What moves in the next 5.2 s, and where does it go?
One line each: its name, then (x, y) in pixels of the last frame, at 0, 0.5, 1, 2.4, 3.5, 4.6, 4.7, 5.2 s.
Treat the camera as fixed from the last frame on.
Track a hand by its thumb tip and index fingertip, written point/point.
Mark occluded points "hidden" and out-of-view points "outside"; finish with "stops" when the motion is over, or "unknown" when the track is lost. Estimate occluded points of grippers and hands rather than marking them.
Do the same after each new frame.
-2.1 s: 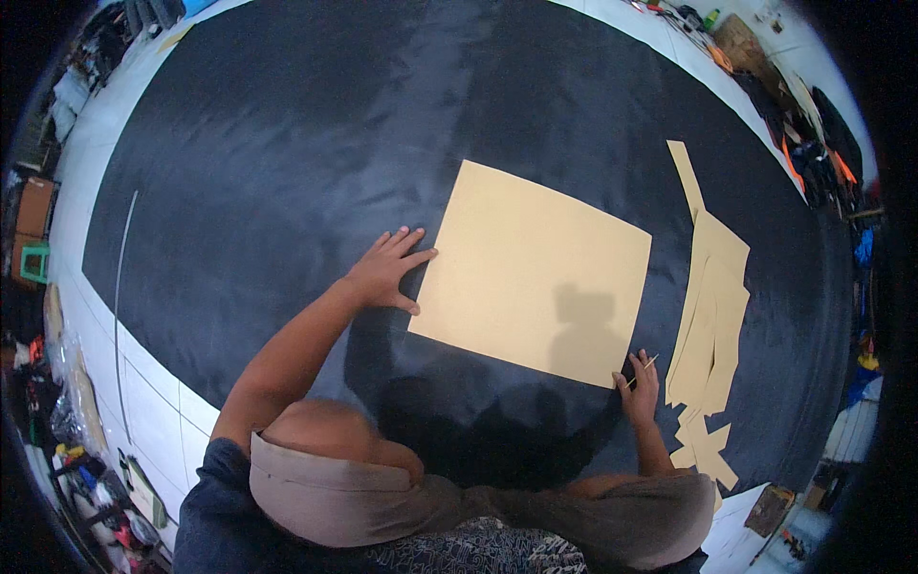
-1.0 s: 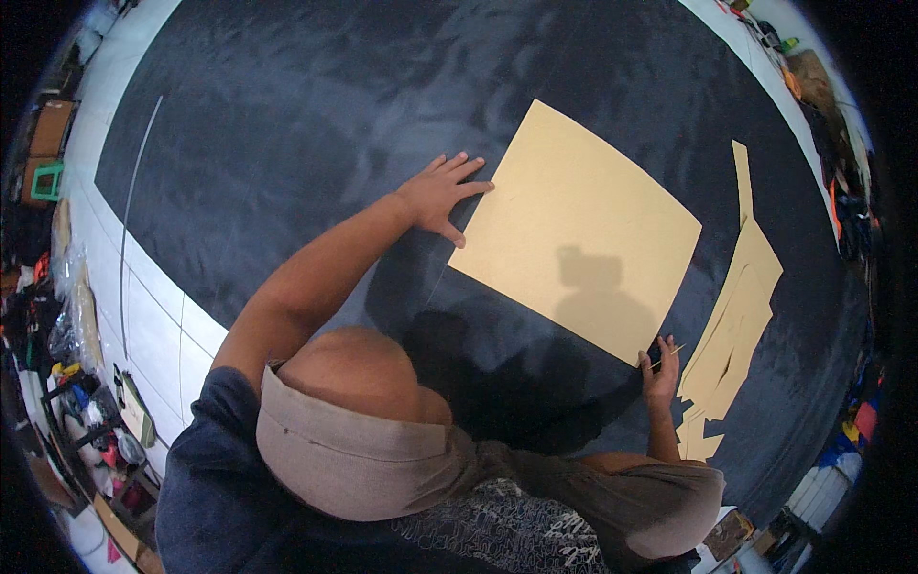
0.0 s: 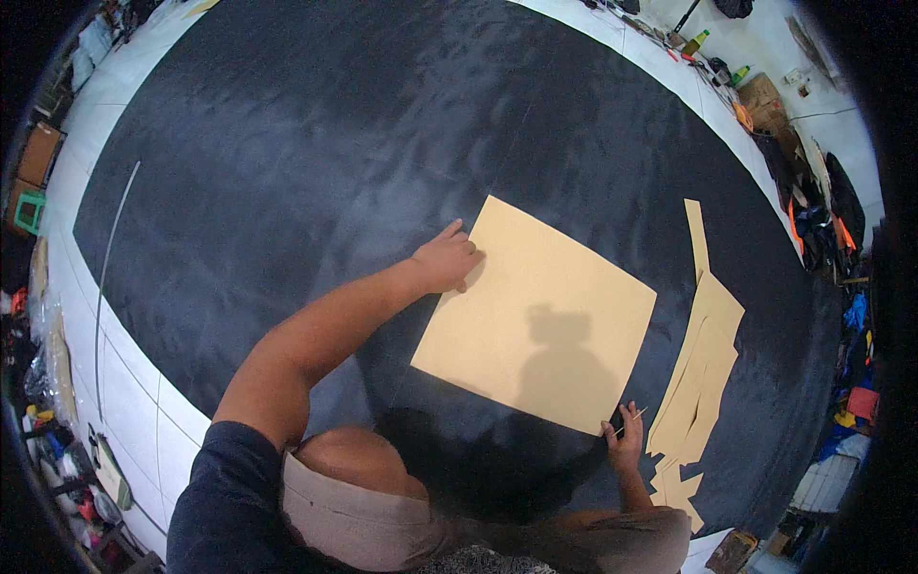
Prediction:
thin marking pencil: (630, 422) (630, 429) (631, 426) (501, 201) (573, 242) (655, 295) (655, 297) (661, 303)
left hand: (460, 294)/(479, 257) (460, 293)/(494, 230) (452, 293)/(495, 232) (455, 290)/(504, 246) (458, 292)/(519, 241) (449, 293)/(512, 240) stops
right hand: (607, 426)/(625, 408) (605, 434)/(624, 416) (601, 432)/(621, 414) (504, 197)/(503, 197) (574, 239)/(574, 239) (650, 289)/(648, 292) (650, 292)/(648, 294) (660, 299)/(658, 302)

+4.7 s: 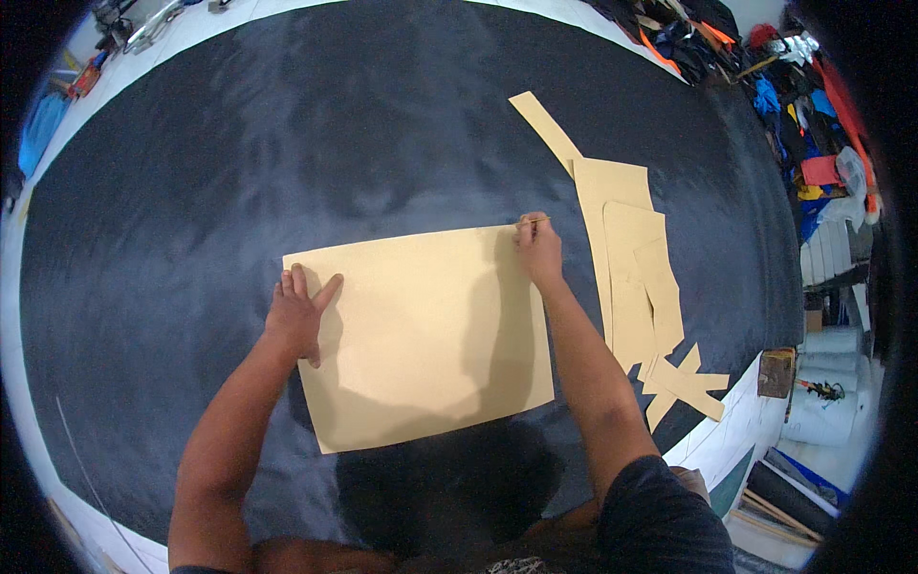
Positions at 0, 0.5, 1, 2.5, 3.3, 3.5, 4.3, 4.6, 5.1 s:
thin marking pencil: (528, 221) (540, 221) (500, 226) (520, 324) (547, 242) (533, 219) (527, 249) (530, 249) (542, 333)
left hand: (310, 365)/(334, 274) (309, 367)/(331, 275) (310, 366)/(334, 275) (452, 288)/(448, 238) (501, 312)/(502, 236) (502, 313)/(505, 236) (500, 312)/(505, 233) stops
right hand: (519, 220)/(519, 222) (537, 218)/(537, 221) (497, 225)/(501, 221) (518, 332)/(516, 311) (551, 233)/(541, 240) (541, 219)/(531, 219) (533, 260)/(526, 252) (534, 257)/(528, 250) (546, 344)/(538, 331)

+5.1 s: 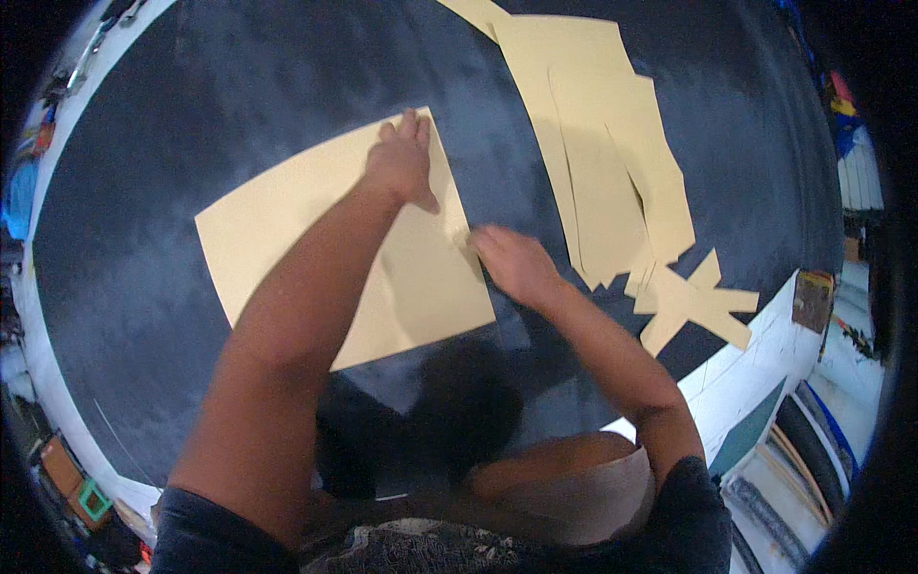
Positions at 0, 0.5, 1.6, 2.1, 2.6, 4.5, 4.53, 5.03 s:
large squarish tan pattern sheet: (341, 238) (341, 238) (341, 238) (341, 238) (281, 300) outside stops
thin marking pencil: (475, 237) (488, 279) (458, 199) (421, 108) (512, 282) (622, 236) (628, 235) (635, 236)
rectangular tan pattern sheet: (559, 100) (559, 100) (559, 100) (559, 100) (559, 100) (598, 113) (599, 113) (614, 125)
tan pattern with rounded corners: (610, 165) (610, 165) (610, 165) (610, 165) (610, 165) (639, 143) (638, 143) (647, 151)
creased wide tan pattern piece: (654, 187) (654, 187) (654, 187) (654, 187) (654, 187) (678, 181) (678, 181) (689, 198)
left hand: (426, 211)/(420, 118) (422, 205)/(417, 113) (419, 210)/(415, 116) (417, 215)/(412, 117) (336, 316)/(329, 253) (241, 323)/(227, 294) (243, 322)/(229, 294) (254, 333)/(243, 307)
right hand: (482, 250)/(471, 235) (498, 305)/(486, 290) (462, 210)/(460, 201) (426, 112)/(426, 107) (505, 287)/(503, 281) (601, 250)/(610, 231) (608, 248)/(617, 231) (608, 249)/(611, 240)

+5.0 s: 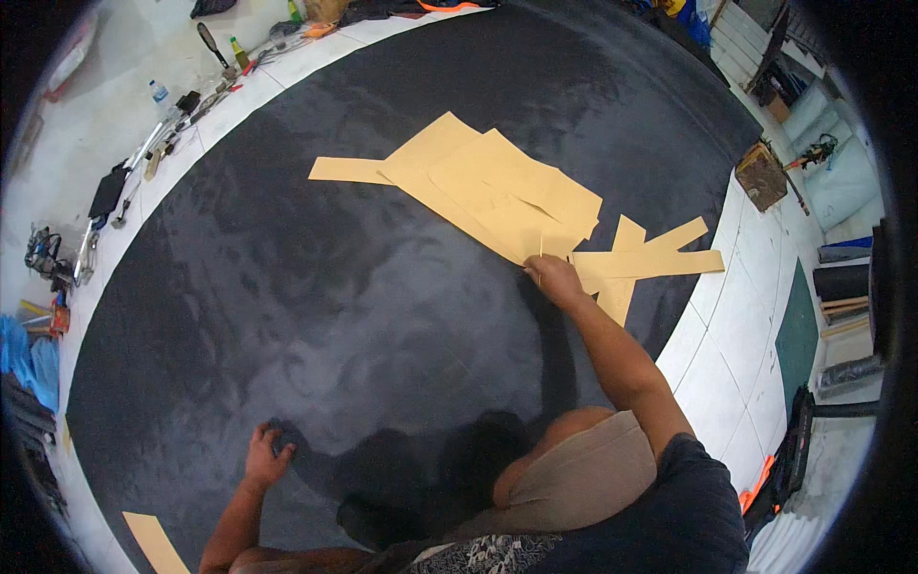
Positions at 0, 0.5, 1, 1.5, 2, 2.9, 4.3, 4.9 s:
thin marking pencil: (542, 250) (561, 220) (604, 210) (584, 223) (553, 242) (485, 283) (575, 216) (447, 272)
rectangular tan pattern sheet: (466, 187) (459, 164) (525, 156) (528, 160) (528, 160) (528, 160) (556, 198) (504, 227)
tan pattern with rounded corners: (509, 187) (508, 174) (590, 187) (588, 189) (591, 183) (412, 247) (506, 144) (453, 163)
creased wide tan pattern piece: (545, 192) (543, 182) (619, 195) (621, 184) stops
right hand: (529, 272)/(528, 265) (548, 233)/(549, 227) (591, 223)/(591, 223) (578, 240)/(580, 237) (601, 233)/(600, 226) (478, 306)/(467, 296) (563, 243)/(568, 227) (453, 294)/(447, 285)

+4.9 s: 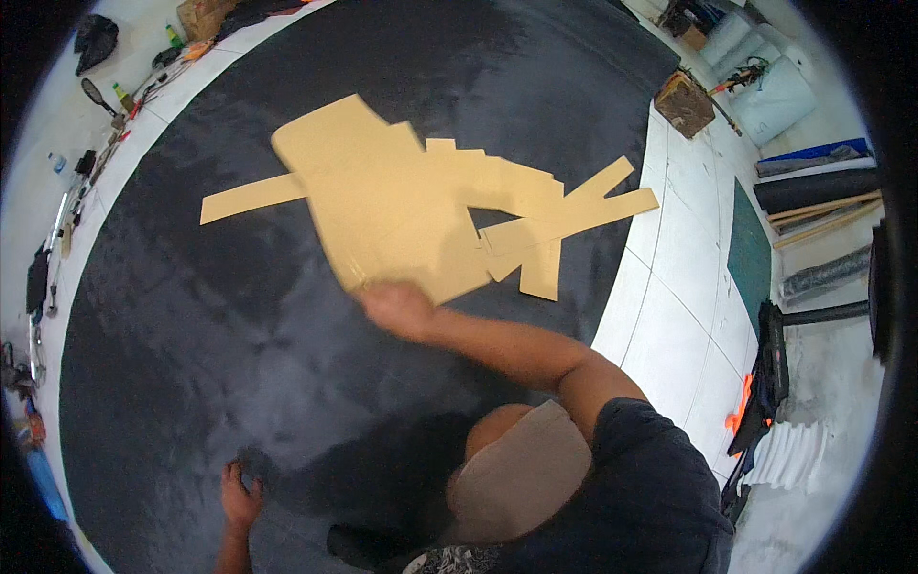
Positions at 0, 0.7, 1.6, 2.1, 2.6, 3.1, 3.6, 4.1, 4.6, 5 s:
thin marking pencil: (360, 278) (336, 361) (460, 223) (511, 171) hidden hidden hidden (509, 221) (597, 230) (505, 209)
rectangular tan pattern sheet: (402, 222) (357, 324) (271, 377) (238, 382) (245, 374) stops
tan pattern with rounded corners: (341, 158) (272, 258) (382, 170) stops
creased wide tan pattern piece: (509, 184) (509, 184) (509, 184) (488, 167) (442, 120) stops
extra-long tan paper strip: (265, 192) (347, 167) (278, 184) stops
long tan paper strip: (577, 220) (577, 220) (577, 220) (577, 220) (577, 220) (595, 214) (571, 184) (572, 168) stops
long narrow tan paper strip: (592, 189) (592, 189) (592, 189) (592, 189) (592, 189) (602, 187) (553, 179) (555, 159) stops
wide tan paper strip: (542, 247) (542, 247) (542, 247) (542, 247) (542, 247) (553, 233) (542, 225) stops
short tan paper strip: (458, 227) (458, 227) (458, 227) (458, 227) (458, 227) (458, 227) (458, 227) (465, 222) (554, 193) (545, 197)
left hand: (258, 481)/(243, 463) (319, 386)/(304, 374) (270, 446)/(254, 441) (262, 442)/(236, 439) (276, 436)/(255, 432) stops
right hand: (372, 301)/(364, 291) (342, 401)/(329, 377) (444, 215)/(451, 187) (493, 192)/(501, 179) (515, 230)/(538, 216) (547, 230)/(581, 224) (484, 233)/(506, 217) (464, 240)/(491, 223) (565, 227)/(577, 226) (464, 232)/(498, 209)

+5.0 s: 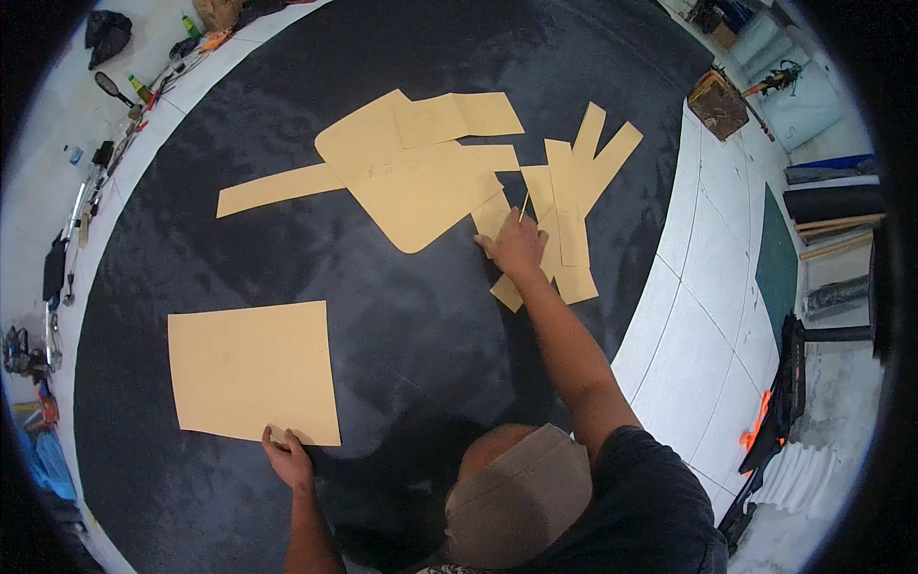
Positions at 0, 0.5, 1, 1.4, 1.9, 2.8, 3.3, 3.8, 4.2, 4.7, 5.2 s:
thin marking pencil: (522, 211) (519, 213) (616, 226) (607, 229) (639, 235) (596, 213) hidden hidden hidden (270, 315) hidden
rectangular tan pattern sheet: (254, 373) (250, 375) (255, 370) (253, 371) (249, 372) (252, 370) (250, 372) (255, 367) (280, 389) (277, 398) (284, 402)
long tan paper strip: (598, 172) (597, 171) (606, 176) (605, 170) (609, 167) (621, 180) stops
long narrow tan paper strip: (578, 165) (572, 163) (582, 175) (580, 168) (572, 194) (575, 182) (501, 186) stops
wide tan paper strip: (559, 237) (552, 236) (558, 231) (559, 221) stops
short tan paper strip: (567, 201) (567, 201) (574, 196) (572, 189) (600, 191) (607, 209) stops
medium tan paper strip: (508, 290) (508, 290) (508, 290) (508, 290) (508, 290) (508, 290) (564, 227) (593, 201) (362, 205) (298, 360) (302, 326)
left hand: (287, 433)/(267, 428) (282, 435)/(263, 429) (287, 433)/(267, 427) (284, 433)/(264, 427) (283, 435)/(263, 429) (284, 434)/(265, 429) (288, 430)/(268, 427) (313, 408)/(273, 401) (344, 405)/(312, 402) (346, 425)/(315, 411) (327, 429)/(295, 418)
right hand: (479, 234)/(514, 211) (472, 242)/(506, 215) (569, 240)/(606, 222) (547, 236)/(594, 230) (590, 233)/(630, 227) (545, 222)/(578, 221) (566, 208)/(600, 218) (622, 174)/(629, 177) (391, 190)/(390, 178) (290, 343)/(283, 331) (479, 238)/(488, 221)

